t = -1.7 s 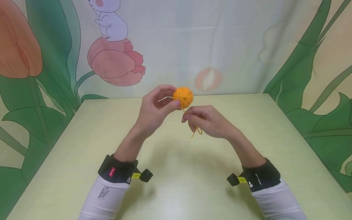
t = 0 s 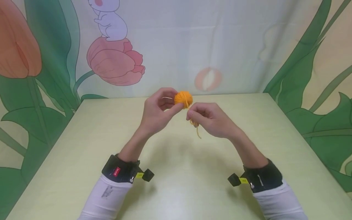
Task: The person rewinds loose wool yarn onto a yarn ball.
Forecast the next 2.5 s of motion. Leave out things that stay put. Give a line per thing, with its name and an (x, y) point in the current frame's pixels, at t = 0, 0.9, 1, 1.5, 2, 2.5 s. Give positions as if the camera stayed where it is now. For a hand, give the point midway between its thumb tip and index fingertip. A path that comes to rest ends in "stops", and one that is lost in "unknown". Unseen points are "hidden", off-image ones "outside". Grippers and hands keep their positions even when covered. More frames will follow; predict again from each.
orange yarn ball: (183, 100) (188, 107) (191, 114) (190, 124) (185, 108) (183, 97)
left hand: (176, 101) (179, 107) (181, 112) (184, 122) (179, 108) (175, 100)

